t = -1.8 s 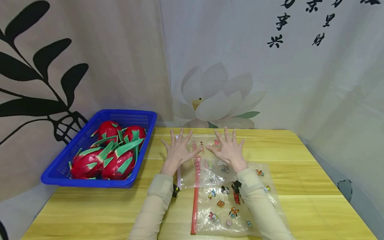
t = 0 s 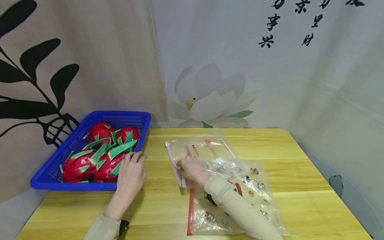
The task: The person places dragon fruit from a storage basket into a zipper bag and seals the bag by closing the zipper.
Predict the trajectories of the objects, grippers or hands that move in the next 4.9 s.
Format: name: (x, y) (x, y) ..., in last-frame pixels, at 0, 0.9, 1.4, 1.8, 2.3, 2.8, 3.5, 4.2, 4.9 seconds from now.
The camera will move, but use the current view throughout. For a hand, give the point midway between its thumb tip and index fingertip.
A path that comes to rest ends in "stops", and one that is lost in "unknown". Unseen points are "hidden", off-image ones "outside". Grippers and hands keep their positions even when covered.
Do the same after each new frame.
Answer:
clear zipper bag with pink zipper: (203, 160) (206, 157) (209, 159) (206, 157) (204, 152) (200, 149) (197, 146) (196, 142) (194, 144)
left hand: (140, 161) (172, 162) (177, 159) (180, 164) (185, 175) (180, 163) (176, 162) (180, 164) (134, 150)
right hand: (175, 169) (189, 152) (189, 159) (197, 154) (204, 132) (204, 133) (206, 131) (208, 123) (204, 128)

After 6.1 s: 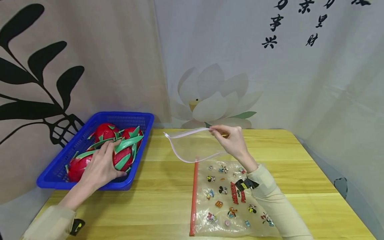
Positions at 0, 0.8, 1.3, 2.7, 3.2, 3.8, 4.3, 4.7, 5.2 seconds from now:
clear zipper bag with pink zipper: (197, 144) (200, 144) (200, 144) (206, 148) (209, 148) (209, 150) (207, 146) (201, 136) (204, 142)
red and green dragon fruit: (119, 157) (135, 149) (150, 149) (177, 150) (184, 152) (187, 150) (187, 146) (192, 156) (192, 158)
left hand: (120, 157) (135, 153) (150, 156) (178, 157) (185, 160) (187, 155) (190, 151) (195, 164) (197, 169)
right hand: (208, 129) (209, 129) (209, 129) (206, 132) (203, 134) (202, 133) (202, 133) (201, 130) (202, 134)

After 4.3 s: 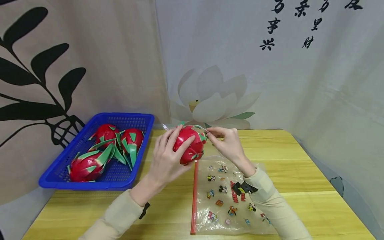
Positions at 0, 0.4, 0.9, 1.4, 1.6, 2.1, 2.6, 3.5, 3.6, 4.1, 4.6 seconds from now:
clear zipper bag with pink zipper: (207, 145) (201, 136) (204, 141) (202, 139) (200, 139) (202, 141) (202, 142) (209, 147) stops
red and green dragon fruit: (188, 145) (193, 154) (193, 157) (192, 154) (194, 155) (197, 153) (198, 154) (202, 155) (203, 155) (206, 155) (212, 154)
left hand: (191, 150) (196, 162) (198, 168) (197, 162) (198, 161) (201, 160) (203, 161) (202, 161) (202, 160) (198, 157) (209, 153)
right hand: (203, 132) (202, 130) (202, 134) (204, 134) (204, 134) (205, 136) (206, 137) (207, 132) (208, 131) (210, 129) (209, 127)

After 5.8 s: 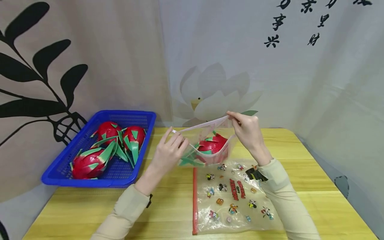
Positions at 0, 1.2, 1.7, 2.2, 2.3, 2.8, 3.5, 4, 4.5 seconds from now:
red and green dragon fruit: (212, 149) (214, 154) stops
red and green dragon fruit: (89, 164) (89, 164) (89, 164) (96, 160) (95, 160) (101, 138) (130, 133) (154, 127) (180, 124)
left hand: (181, 140) (143, 134) (100, 154) (100, 159) (100, 157) (104, 143) (136, 136) (159, 133) (183, 133)

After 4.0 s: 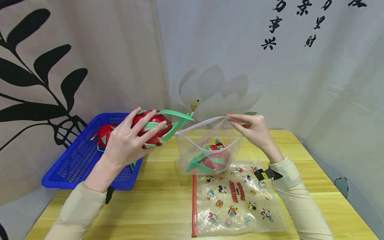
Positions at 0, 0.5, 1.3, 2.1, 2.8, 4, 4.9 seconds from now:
red and green dragon fruit: (151, 129) (176, 126) (198, 131) (201, 138) (200, 137) (205, 140) (209, 132)
left hand: (157, 135) (181, 135) (201, 135) (201, 141) (202, 141) (206, 145) (214, 135)

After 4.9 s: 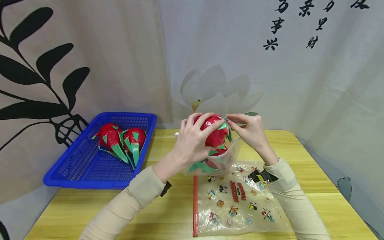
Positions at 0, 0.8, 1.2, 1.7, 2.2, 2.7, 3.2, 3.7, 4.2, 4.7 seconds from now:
red and green dragon fruit: (217, 159) (217, 163) (217, 167) (217, 166) (218, 165) (217, 163) (217, 161) (217, 160) (217, 159) (215, 157)
red and green dragon fruit: (211, 131) (216, 142) (220, 146) (220, 145) (218, 146) (214, 142) (214, 144) (211, 144) (211, 141) (211, 138)
left hand: (215, 135) (223, 153) (222, 158) (220, 156) (214, 149) (212, 145) (209, 151) (197, 153) (190, 137) (185, 140)
right hand: (223, 120) (227, 118) (227, 118) (227, 117) (228, 118) (225, 119) (230, 116) (228, 114) (225, 125) (233, 134)

